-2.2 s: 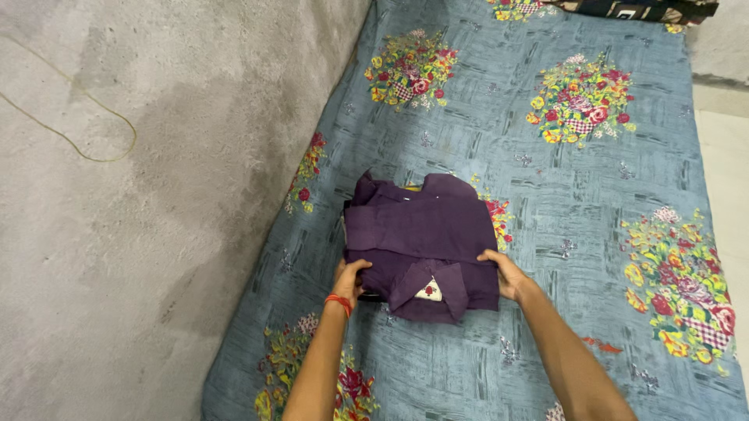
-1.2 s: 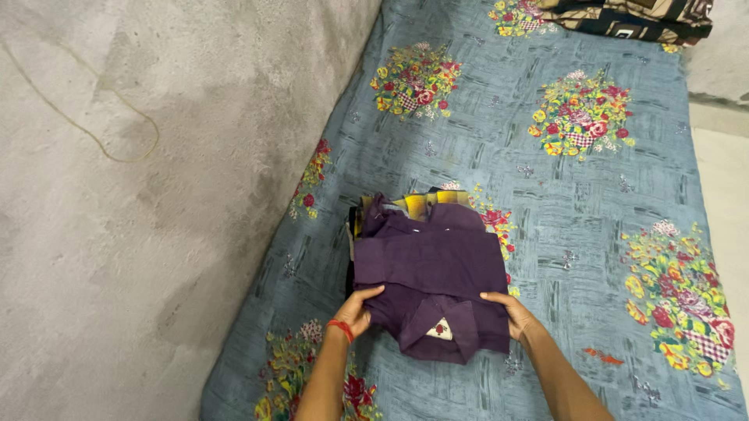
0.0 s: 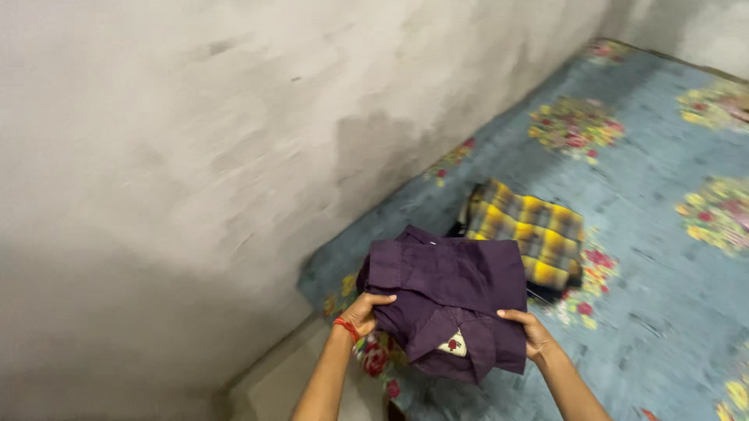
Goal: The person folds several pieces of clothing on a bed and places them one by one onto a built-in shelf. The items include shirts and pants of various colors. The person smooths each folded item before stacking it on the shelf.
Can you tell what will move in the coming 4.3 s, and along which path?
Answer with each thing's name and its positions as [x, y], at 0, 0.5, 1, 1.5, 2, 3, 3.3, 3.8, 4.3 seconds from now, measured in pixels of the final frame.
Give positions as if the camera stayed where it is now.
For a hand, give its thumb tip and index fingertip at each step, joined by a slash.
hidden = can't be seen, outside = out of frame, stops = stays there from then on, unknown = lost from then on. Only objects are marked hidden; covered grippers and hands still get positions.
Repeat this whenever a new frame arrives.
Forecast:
purple collared shirt: [445, 302] [305, 406] outside hidden outside outside hidden hidden outside
left hand: [394, 297]/[402, 288] outside/[243, 406] outside outside unknown
right hand: [502, 314]/[490, 308] [376, 355]/[365, 354] outside outside outside outside outside outside outside

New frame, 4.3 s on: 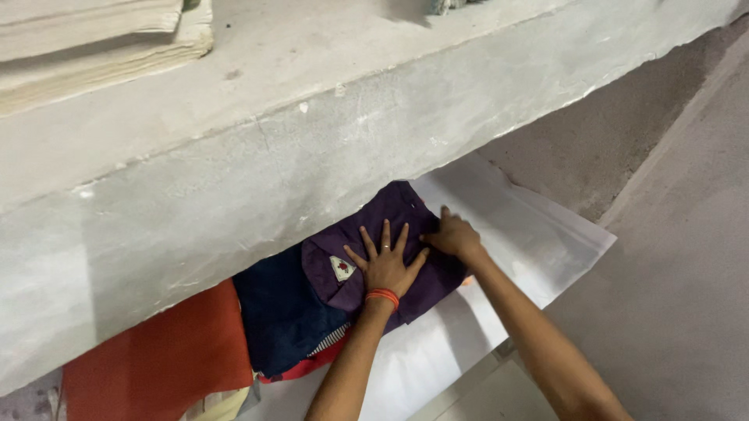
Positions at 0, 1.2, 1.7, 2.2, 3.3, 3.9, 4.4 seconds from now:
left hand: [425, 252]/[404, 223] [448, 242]/[435, 217] [585, 334]/[581, 296] outside outside outside outside
right hand: [421, 240]/[446, 205] [466, 260]/[478, 238] [607, 348]/[628, 329] outside outside outside outside

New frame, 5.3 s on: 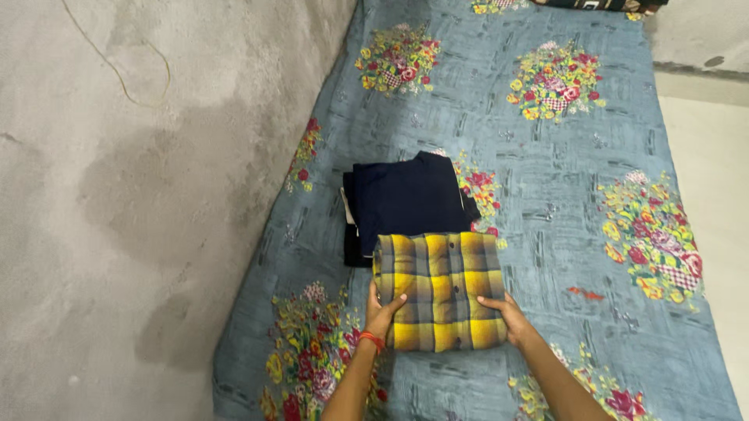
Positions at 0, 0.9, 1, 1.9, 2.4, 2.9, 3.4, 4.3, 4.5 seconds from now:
yellow plaid shirt: [440, 291] [444, 315] [443, 337] stops
navy shorts with white piping: [410, 201] [410, 201] [410, 201] [409, 223] [430, 252] [435, 264] [444, 270] outside outside
left hand: [404, 297]/[384, 274] [371, 281]/[354, 273] [368, 268]/[351, 260] [377, 246]/[347, 241] [387, 265]/[367, 261] [400, 278]/[397, 280] [396, 272]/[394, 270] outside outside
right hand: [480, 300]/[480, 288] [480, 294]/[503, 281] [473, 276]/[491, 260] [449, 237]/[449, 236] [474, 270]/[468, 274] [476, 271]/[480, 264] [492, 286]/[490, 257] [353, 397]/[325, 351] outside

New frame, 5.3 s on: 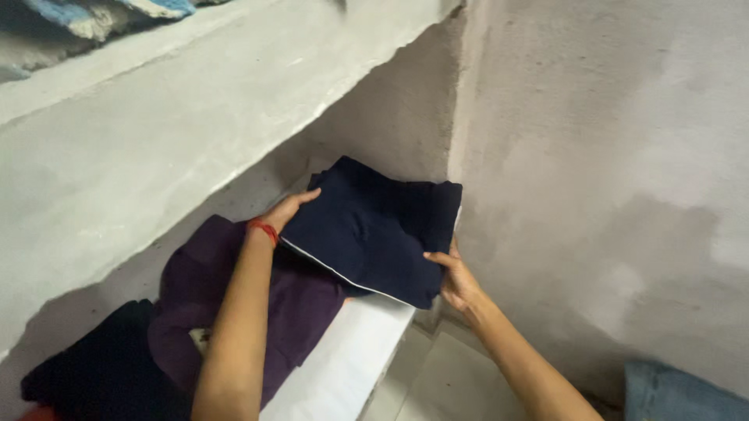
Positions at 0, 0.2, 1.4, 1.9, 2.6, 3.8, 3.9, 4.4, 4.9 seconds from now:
navy shorts with white piping: [377, 232] [358, 220] [375, 197] [366, 195] [350, 200] stops
left hand: [317, 191]/[321, 198] [308, 180]/[299, 166] [353, 198]/[336, 191] [342, 209]/[327, 189] [364, 214]/[339, 206] [422, 256]/[410, 230] [431, 263]/[422, 236] [517, 311]/[512, 282] outside
right hand: [426, 257]/[438, 222] [398, 247]/[418, 209] [388, 232]/[397, 210] [379, 229]/[395, 208] [379, 212]/[380, 191] [421, 238]/[420, 213] [435, 249]/[437, 222] [562, 319]/[575, 292] outside

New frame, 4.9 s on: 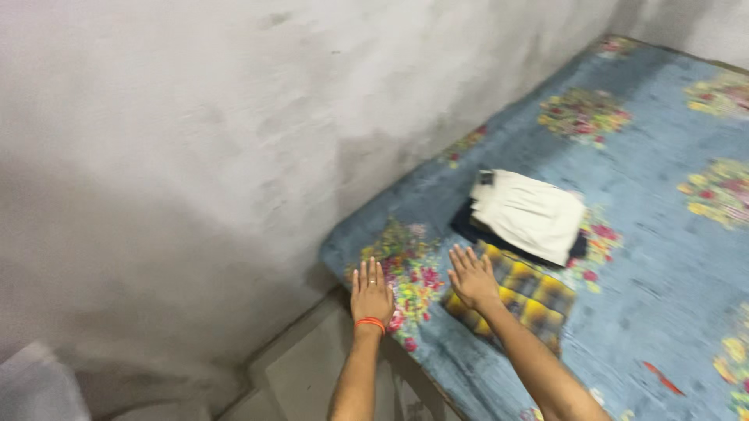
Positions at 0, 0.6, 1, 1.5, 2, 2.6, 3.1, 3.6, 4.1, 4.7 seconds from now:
cream shorts: [529, 215] [529, 215] [529, 215] [530, 226] [524, 238] [523, 281] [507, 281] [385, 301] [167, 418] outside
left hand: [390, 286]/[376, 262] [469, 246]/[459, 223] [495, 217]/[480, 193] [506, 197]/[477, 179] [495, 205]/[483, 188] [483, 249]/[480, 229] [461, 262]/[440, 237] [335, 331]/[310, 307] outside outside
right hand: [450, 273]/[453, 251] [554, 249]/[573, 242] [582, 222]/[602, 226] [571, 204]/[593, 209] [561, 219]/[556, 227] [558, 279]/[550, 283] [545, 282]/[533, 285] [427, 299]/[418, 291] [222, 370]/[222, 368] outside

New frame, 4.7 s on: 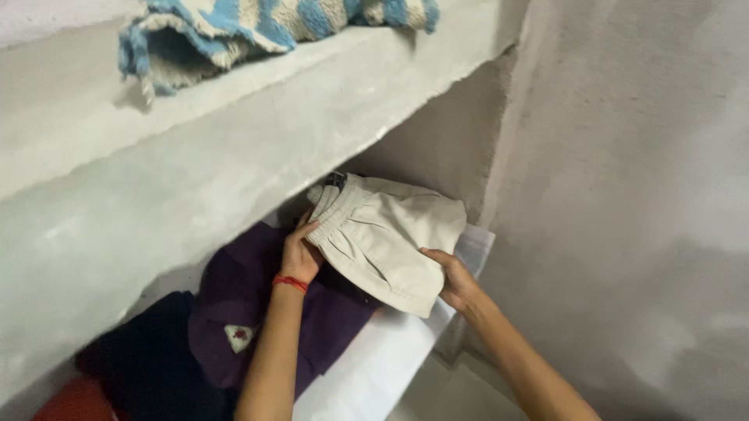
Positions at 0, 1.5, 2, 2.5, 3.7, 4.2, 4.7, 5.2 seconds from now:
cream shorts: [384, 240] [391, 214] [386, 209] [386, 209] hidden hidden hidden hidden
left hand: [315, 226]/[319, 206] [359, 208]/[349, 202] [383, 223]/[369, 206] [395, 236]/[381, 217] outside outside outside outside
right hand: [425, 249]/[414, 253] [399, 229]/[417, 196] [394, 236]/[413, 207] [406, 237]/[414, 213] outside outside outside outside

